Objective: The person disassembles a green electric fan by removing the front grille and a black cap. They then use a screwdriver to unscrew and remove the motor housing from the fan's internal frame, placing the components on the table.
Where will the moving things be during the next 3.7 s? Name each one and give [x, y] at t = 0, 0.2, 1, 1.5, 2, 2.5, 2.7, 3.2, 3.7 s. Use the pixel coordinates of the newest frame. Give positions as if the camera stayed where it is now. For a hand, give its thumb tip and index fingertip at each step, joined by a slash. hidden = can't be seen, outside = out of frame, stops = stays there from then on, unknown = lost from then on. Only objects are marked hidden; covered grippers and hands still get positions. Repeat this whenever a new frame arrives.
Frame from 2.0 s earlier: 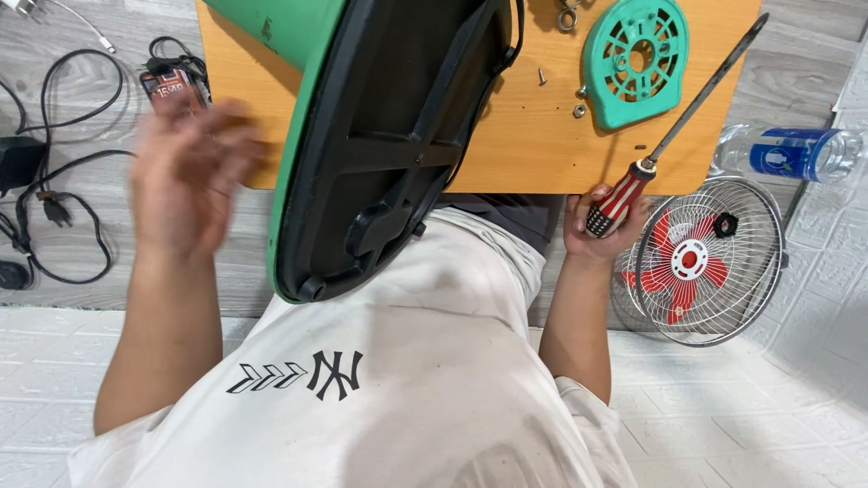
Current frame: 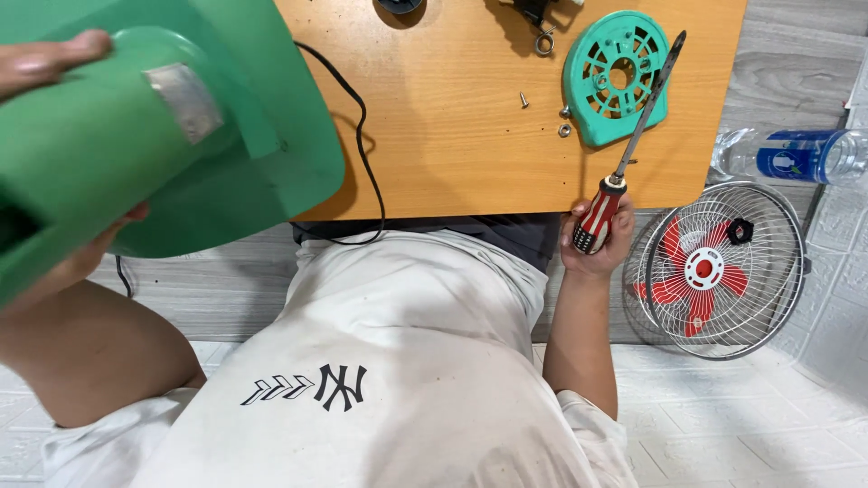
green fan base with neck: [156, 122] [168, 118] [230, 86] [234, 69] [252, 80] [254, 76] [255, 75] [260, 77] [259, 93]
red-handled screwdriver: [618, 176] [617, 179] [613, 183] [682, 213] [641, 237] [584, 230] [577, 228] stops
left hand: [132, 203]/[110, 167] [163, 147]/[142, 66] [208, 126]/outside [222, 116]/outside [286, 126]/[220, 27] [296, 116]/[222, 30] [297, 115]/[237, 33] [305, 116]/[252, 32] [300, 135]/[200, 71]
right hand: [626, 217]/[616, 198] [626, 220]/[615, 201] [623, 221]/[611, 200] [679, 248]/[688, 203] [641, 240]/[653, 240] [579, 222]/[593, 223] [568, 220]/[587, 221] [659, 187]/[679, 182] [634, 172]/[644, 177]

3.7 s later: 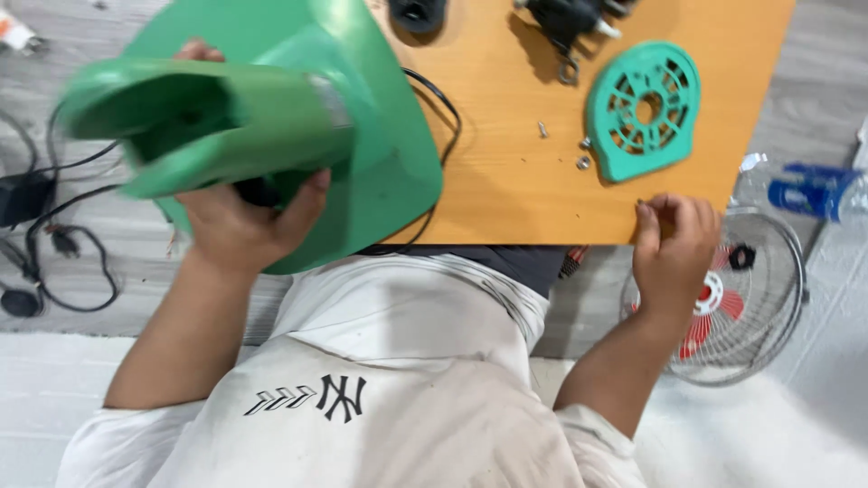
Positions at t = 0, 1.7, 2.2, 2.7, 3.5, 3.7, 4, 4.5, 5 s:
right hand: [642, 208]/[652, 213] [489, 178]/[493, 180] [496, 180]/[499, 182] [493, 181]/[496, 183] [484, 182]/[487, 181] [486, 182]/[489, 183] [484, 184]/[489, 183] [386, 476]/[359, 328] [410, 283]/[402, 244]

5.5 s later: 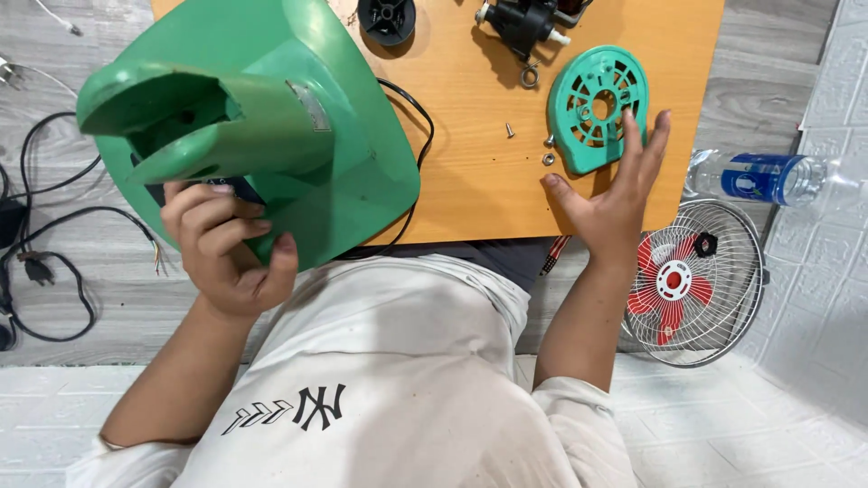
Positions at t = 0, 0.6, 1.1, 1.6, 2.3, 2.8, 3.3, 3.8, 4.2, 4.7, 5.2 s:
teal slotted motor cover: [598, 108] [646, 102] [637, 91] [638, 94] [639, 105] stops
round black cap: [387, 18] [387, 18] [387, 18] [387, 18] hidden hidden hidden [451, 228] [468, 286] [464, 295] [464, 255]
left hand: [300, 234]/[268, 224] [305, 210]/[289, 202] [309, 204]/[308, 198] [316, 205]/[312, 200] [320, 206]/[318, 198] [325, 204]/[323, 195] [328, 209]/[325, 200] [326, 202]/[324, 195] stops
right hand: [543, 173]/[625, 112] [595, 138]/[698, 118] [586, 124]/[640, 101] [582, 125]/[635, 96] [540, 161]/[558, 148] [438, 116]/[432, 98] [397, 95]/[414, 62] [421, 242]/[452, 192] [443, 310]/[482, 278] [439, 320]/[470, 298] [436, 272]/[462, 236]

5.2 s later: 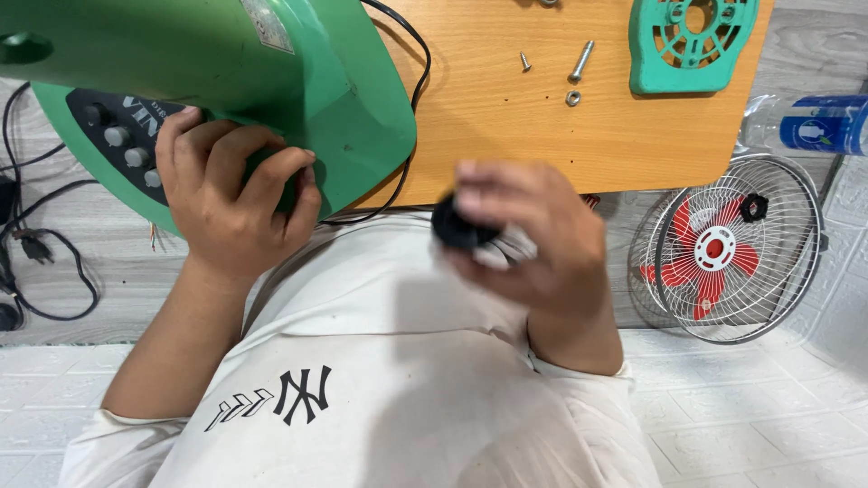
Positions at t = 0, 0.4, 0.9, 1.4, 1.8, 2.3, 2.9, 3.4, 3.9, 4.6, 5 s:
green fan base with neck: [221, 84] [221, 84] [231, 80] [202, 104] [196, 119] [200, 108] [228, 84] [214, 75] [240, 87] [234, 92] [231, 95]
red-handled screwdriver: [591, 202] [591, 202] [591, 202] [591, 202] [591, 202] [591, 202] [591, 202] [591, 202] [584, 233] [651, 303] [802, 443]
round black cap: [467, 221] [520, 136] [516, 138] [511, 150] [511, 146] [515, 145] [525, 144] [515, 151] stops
left hand: [303, 162]/[302, 153] [304, 158]/[303, 151] [223, 113]/[2, 1] [324, 156]/[197, 56] [355, 226]/[271, 176] [340, 219]/[237, 165] [300, 52]/outside [286, 49]/outside [328, 59]/outside [330, 66]/outside [324, 60]/outside
right hand: [437, 248]/[466, 201] [486, 156]/[522, 108] [486, 157]/[519, 108] [488, 162]/[516, 117] [490, 157]/[525, 111] [491, 159]/[530, 111] [491, 166]/[539, 113] [675, 215]/[698, 217] [562, 237]/[605, 213] [628, 300]/[632, 266] [755, 413]/[837, 381]

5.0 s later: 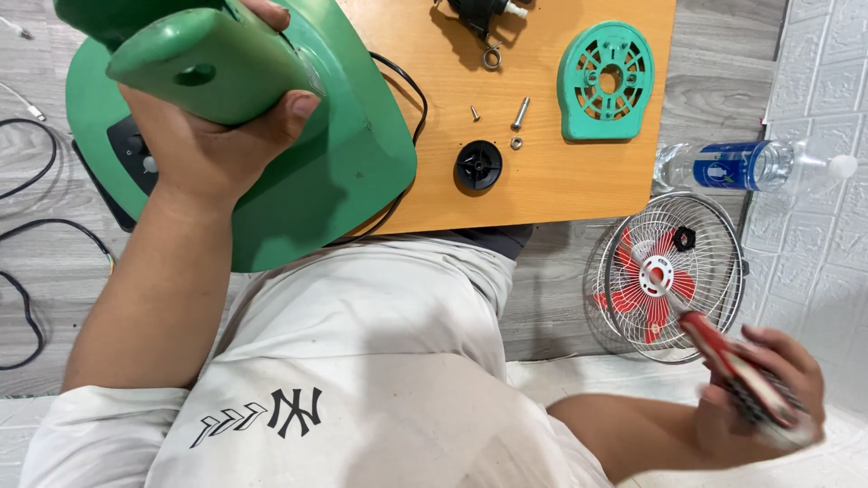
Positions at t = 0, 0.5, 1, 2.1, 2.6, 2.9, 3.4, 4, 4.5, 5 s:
red-handled screwdriver: [698, 329] [656, 283] [634, 262] [614, 247] [618, 254] [624, 281] [603, 296] [616, 298] [691, 299] [647, 211]
small dark screw: hidden hidden hidden hidden hidden [483, 184] [436, 202] [439, 192] [427, 180] hidden
left hand: [323, 88]/[263, 29] [331, 100]/[277, 33] [335, 107]/[280, 34] [303, 132]/[169, 123] [364, 171]/[368, 201] [433, 212]/[434, 183] [439, 212]/[433, 180] [431, 193]/[430, 184] [415, 190]/[423, 175] [417, 191]/[428, 180]
right hand: [700, 387]/[759, 352] [736, 373]/[753, 310] [713, 339]/[721, 283] [677, 310]/[692, 259] [686, 330]/[704, 274] [716, 377]/[726, 315] [703, 397]/[700, 322] [723, 396]/[715, 323] [789, 381]/[822, 328] [680, 266]/[727, 262]

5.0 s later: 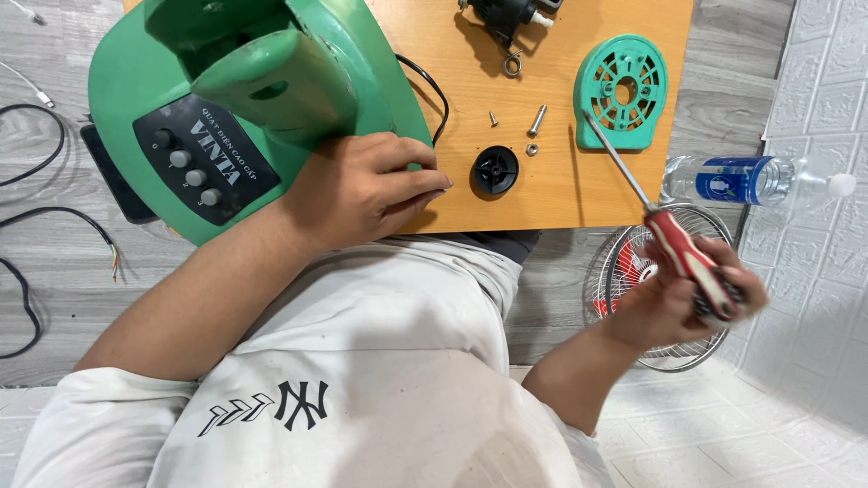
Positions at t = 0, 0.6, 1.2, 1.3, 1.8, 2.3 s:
red-handled screwdriver: [658, 221] [595, 176] [572, 159] stops
left hand: [431, 191]/[442, 181] [462, 181]/[460, 182] [516, 165]/[514, 176] [516, 169]/[513, 176] [520, 174]/[515, 176] [335, 208]/[253, 240]
right hand: [689, 277]/[735, 275] [583, 227]/[616, 232] [544, 212]/[562, 210] stops

